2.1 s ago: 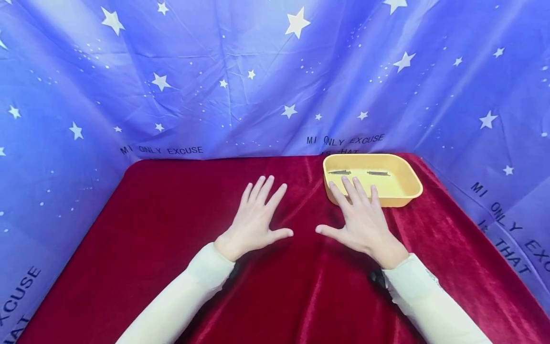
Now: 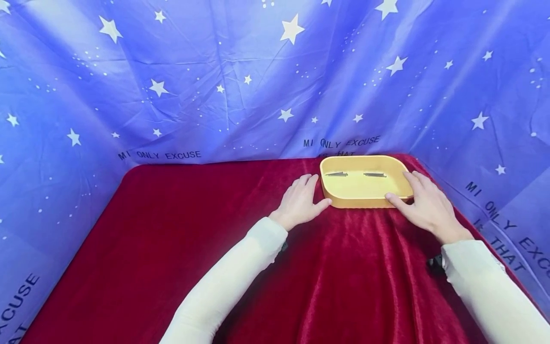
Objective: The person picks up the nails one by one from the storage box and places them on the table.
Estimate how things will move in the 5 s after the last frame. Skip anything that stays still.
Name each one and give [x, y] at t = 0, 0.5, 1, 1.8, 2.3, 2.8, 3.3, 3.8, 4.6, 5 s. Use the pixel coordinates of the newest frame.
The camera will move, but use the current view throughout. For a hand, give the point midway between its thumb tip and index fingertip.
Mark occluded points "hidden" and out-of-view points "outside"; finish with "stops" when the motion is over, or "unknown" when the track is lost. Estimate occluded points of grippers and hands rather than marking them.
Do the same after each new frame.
yellow plastic storage box: [367, 182] [367, 182] [367, 182] [368, 181] [368, 181] [368, 181] [365, 182] [359, 183] [349, 184] [346, 185]
left hand: [331, 188] [334, 184] [334, 184] [333, 183] [333, 182] [333, 183] [329, 183] [323, 184] [313, 185] [309, 186]
right hand: [406, 184] [415, 178] [424, 172] [415, 181] [417, 181] [418, 181] [414, 181] [408, 183] [398, 185] [395, 186]

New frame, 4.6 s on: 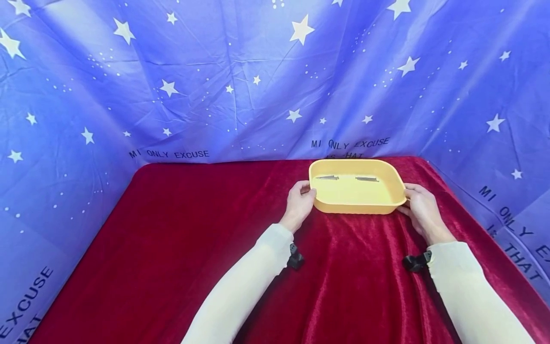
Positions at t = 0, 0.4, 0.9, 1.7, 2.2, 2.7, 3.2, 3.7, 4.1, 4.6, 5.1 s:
yellow plastic storage box: [358, 186] [354, 187] [347, 188] [342, 190] [337, 190] [331, 192] [325, 192] [318, 192] [313, 193] [307, 194] [303, 194]
left hand: [321, 186] [317, 187] [311, 189] [306, 190] [301, 191] [295, 192] [288, 192] [280, 193] [276, 194] [270, 195] [266, 195]
right hand: [408, 188] [405, 188] [399, 190] [393, 190] [389, 192] [384, 194] [376, 195] [368, 195] [364, 196] [359, 197] [355, 198]

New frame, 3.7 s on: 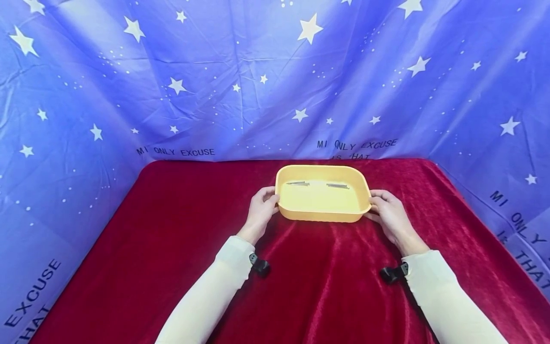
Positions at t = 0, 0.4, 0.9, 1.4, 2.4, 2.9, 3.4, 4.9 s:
yellow plastic storage box: [323, 193] [318, 193] [312, 194] [308, 195] [300, 197] [294, 196] [290, 196] [289, 197]
left hand: [285, 193] [280, 194] [275, 194] [271, 195] [262, 197] [256, 196] [253, 197] [251, 199]
right hand: [374, 197] [370, 198] [365, 198] [361, 199] [353, 201] [347, 200] [344, 201] [341, 201]

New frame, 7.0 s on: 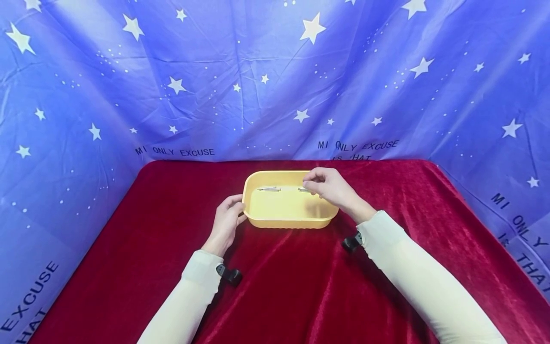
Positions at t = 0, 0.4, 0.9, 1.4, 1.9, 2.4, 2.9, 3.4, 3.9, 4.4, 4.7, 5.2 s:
right hand: [311, 184] [305, 181] [295, 181] [289, 181] [286, 180] [286, 184] [288, 184] [284, 188] stops

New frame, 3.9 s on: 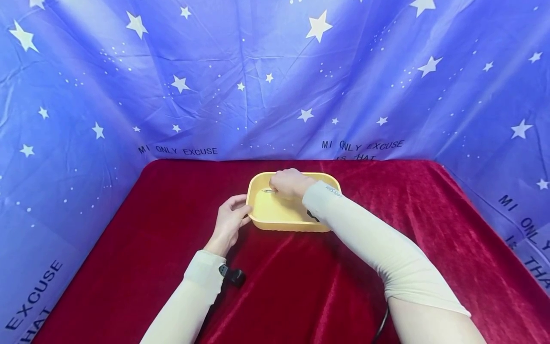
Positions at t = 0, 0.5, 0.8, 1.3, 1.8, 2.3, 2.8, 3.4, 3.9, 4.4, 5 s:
thin metal nail: hidden hidden hidden hidden [271, 193] [271, 195] [270, 194] [273, 193] [280, 188] [291, 182] [315, 181]
right hand: [288, 191] [288, 191] [288, 192] [288, 192] [287, 193] [285, 196] [283, 195] [283, 193] [294, 188] [306, 184] [331, 182]

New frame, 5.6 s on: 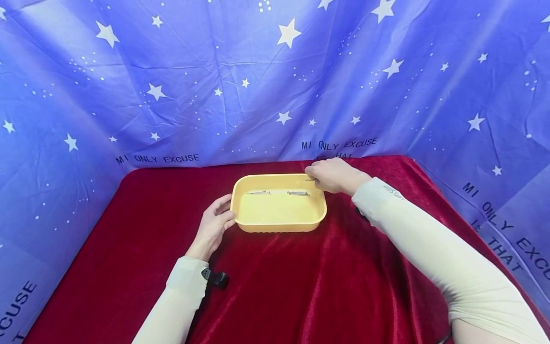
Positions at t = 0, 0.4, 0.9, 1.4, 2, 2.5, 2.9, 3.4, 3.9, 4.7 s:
thin metal nail: [312, 180] [318, 181] [326, 183] [329, 183] [332, 190] [334, 193] stops
right hand: [326, 181] [331, 183] [341, 184] [347, 186] [348, 191] stops

